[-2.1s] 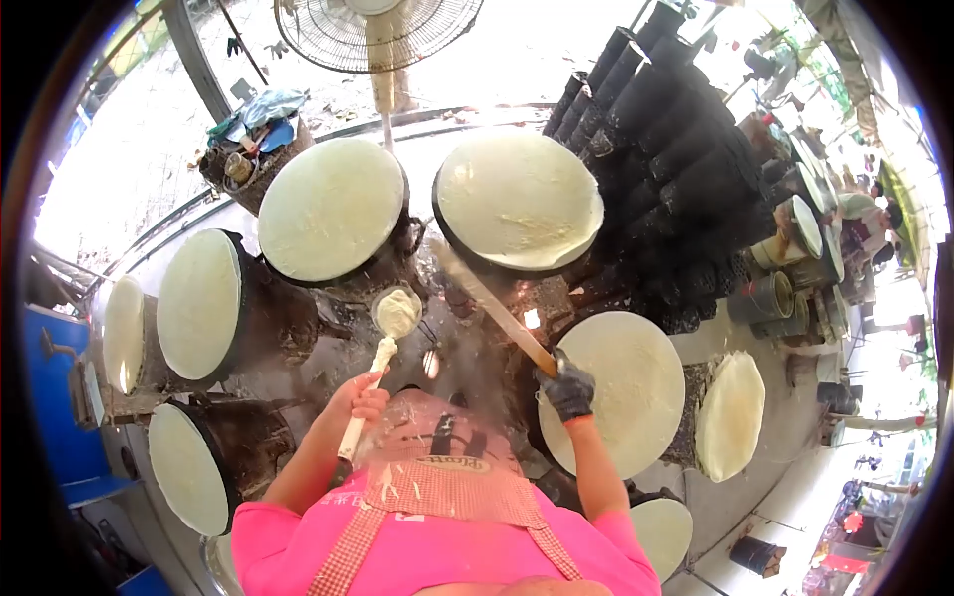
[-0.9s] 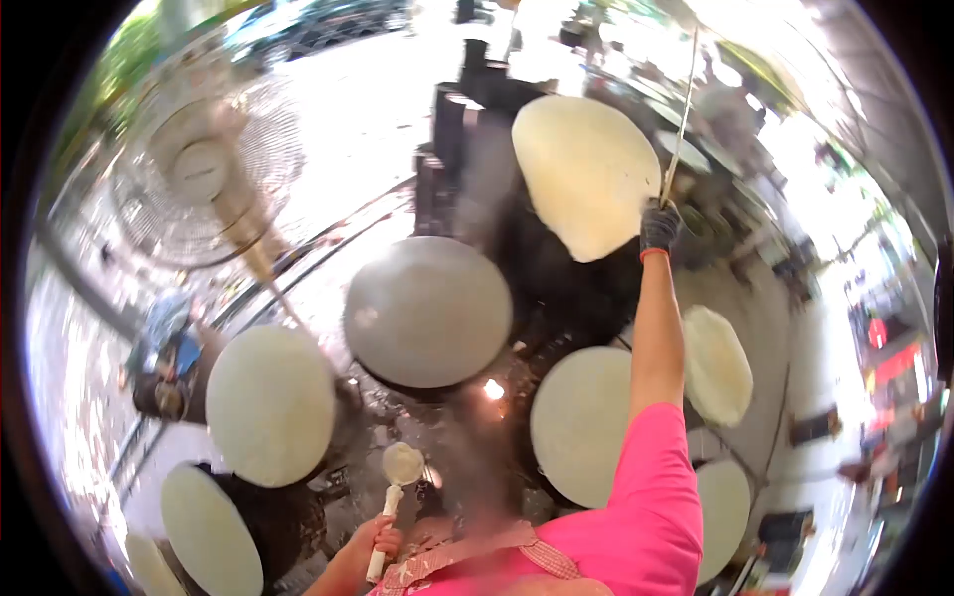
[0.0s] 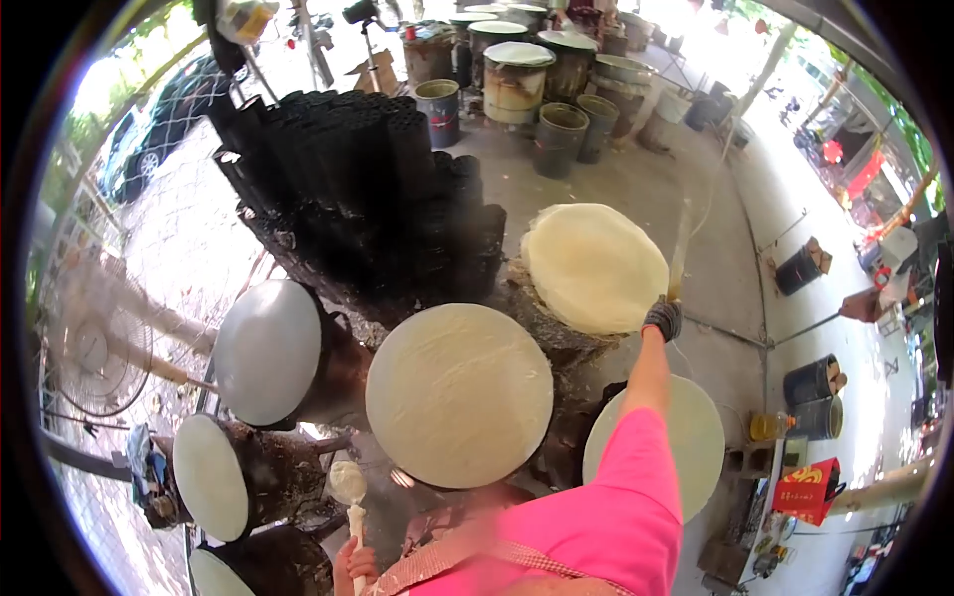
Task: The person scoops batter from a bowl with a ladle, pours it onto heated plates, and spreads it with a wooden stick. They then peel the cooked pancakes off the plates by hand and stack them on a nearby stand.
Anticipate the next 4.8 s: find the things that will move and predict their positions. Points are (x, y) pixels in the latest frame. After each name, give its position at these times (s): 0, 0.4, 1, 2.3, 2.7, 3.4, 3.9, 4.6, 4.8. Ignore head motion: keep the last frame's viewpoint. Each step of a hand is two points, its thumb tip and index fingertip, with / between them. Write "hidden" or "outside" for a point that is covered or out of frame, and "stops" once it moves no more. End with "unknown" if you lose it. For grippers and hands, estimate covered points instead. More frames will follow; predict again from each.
ladle with white handle: (355, 519) (351, 588) outside hidden hidden outside (224, 369) (175, 358) (205, 432)
long flat wooden stick: (680, 256) (157, 380) outside hidden hidden (342, 578) (281, 378) (259, 337) (257, 326)
left hand: (352, 539)/(367, 532) outside/(360, 595) outside unknown
right hand: (662, 294)/(663, 304) (236, 397)/(237, 391) outside unknown

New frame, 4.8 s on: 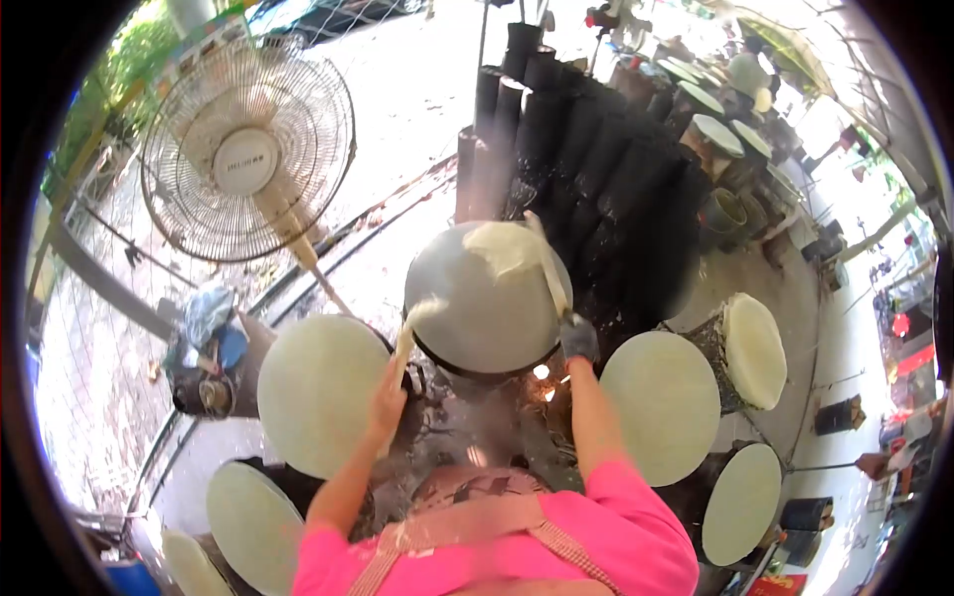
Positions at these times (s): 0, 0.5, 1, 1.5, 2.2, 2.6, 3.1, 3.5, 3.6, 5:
ladle with white handle: (402, 352) (391, 368) (401, 365) (403, 368) (389, 430) (387, 452) (362, 477) (338, 497) (331, 511) (362, 481)
long flat wooden stick: (552, 274) (482, 285) (530, 275) (501, 255) (499, 281) (495, 304) (577, 369) (447, 378) (514, 382) (562, 269)
left hand: (396, 390)/(393, 358) (391, 410)/(386, 376) (401, 409)/(392, 378) (408, 408)/(395, 377) (411, 470)/(385, 447) (412, 490)/(385, 471) (373, 514)/(355, 487) (356, 537)/(334, 505) (353, 551)/(331, 519) (381, 521)/(367, 494)
right hand: (550, 317)/(547, 321) (514, 333)/(520, 329) (561, 305)/(555, 301) (550, 283)/(540, 285) (541, 279)/(529, 283) (551, 290)/(540, 288) (639, 399)/(630, 392) (488, 435)/(494, 425) (519, 438)/(524, 433) (555, 313)/(554, 311)

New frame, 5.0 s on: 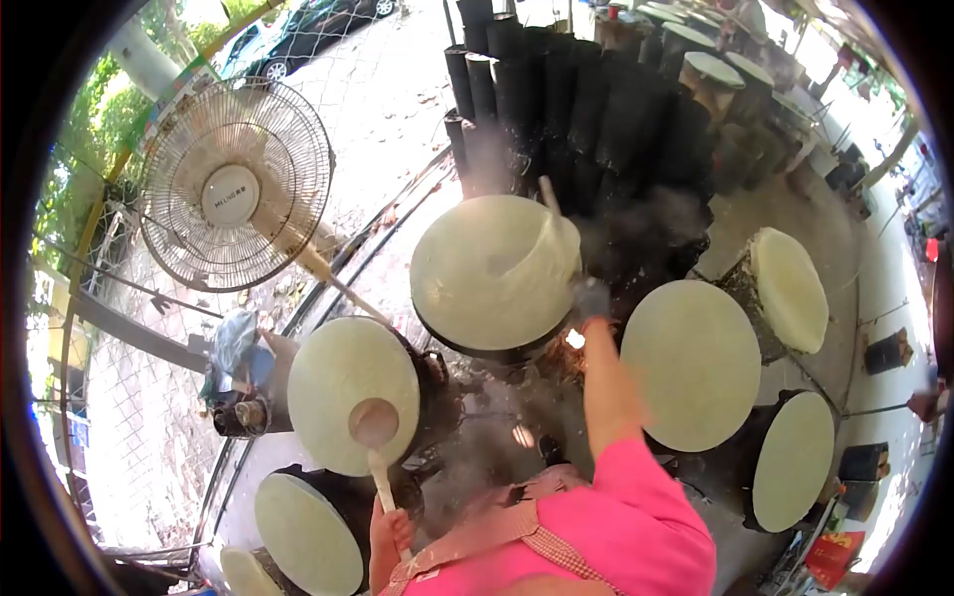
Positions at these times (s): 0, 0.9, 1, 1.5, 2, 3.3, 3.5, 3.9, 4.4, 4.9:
ladle with white handle: (380, 474) (382, 447) (387, 417) (457, 343) (417, 456) outside outside outside outside outside
long flat wooden stick: (562, 231) (522, 290) (542, 293) (516, 329) (465, 336) outside outside outside hidden (217, 553)
left hand: (400, 512)/(387, 486) (385, 458)/(380, 478) (389, 427)/(385, 445) (469, 349)/(461, 355) (418, 467)/(424, 457) outside outside outside outside outside
right hand: (563, 278)/(563, 276) (563, 312)/(570, 308) (576, 318)/(580, 314) (560, 382)/(567, 382) (533, 418)/(538, 402) outside outside outside outside (252, 569)/(257, 570)

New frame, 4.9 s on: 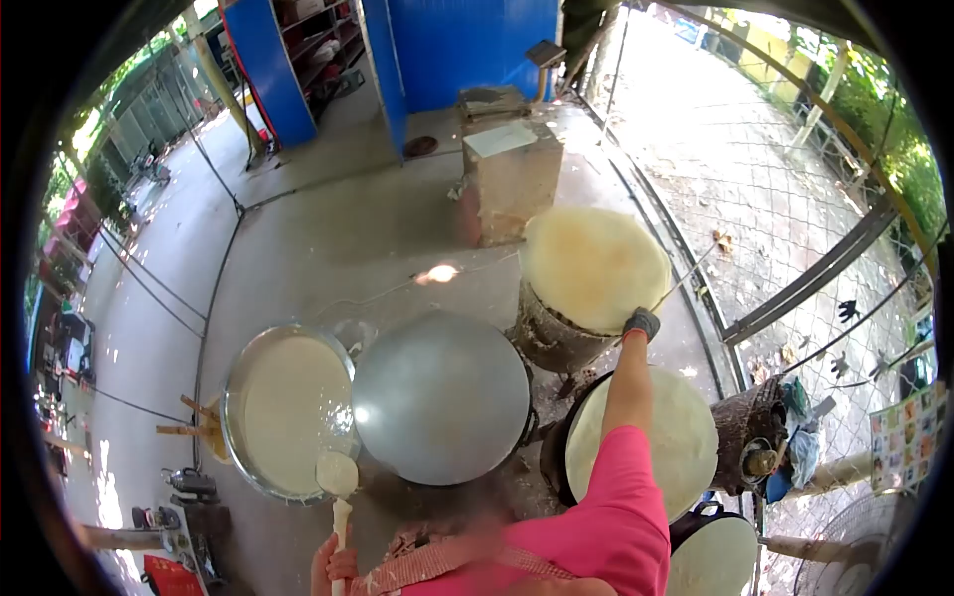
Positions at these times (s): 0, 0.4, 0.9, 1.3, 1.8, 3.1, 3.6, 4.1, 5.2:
ladle with white handle: (341, 519) (295, 510) (266, 482) (199, 488) (98, 446) (405, 387) (331, 364) (309, 461) (307, 512)
long flat wooden stick: (683, 279) (615, 255) (282, 468) (281, 477) (156, 400) (491, 457) (456, 407) (470, 415) (458, 371)
left hand: (333, 538)/(351, 530) (292, 526)/(300, 523) (271, 480)/(276, 477) (194, 482)/(198, 484) (114, 473)/(113, 458) (404, 401)/(395, 375) (326, 416)/(319, 377) (298, 497)/(299, 469) (318, 547)/(305, 518)
right hand: (641, 308)/(636, 313) (602, 311)/(607, 318) (303, 466)/(316, 463) (310, 513)/(322, 504) (225, 484)/(226, 476) (502, 504)/(511, 496) (470, 455)/(479, 454) (468, 465)/(473, 456) (494, 413)/(495, 413)

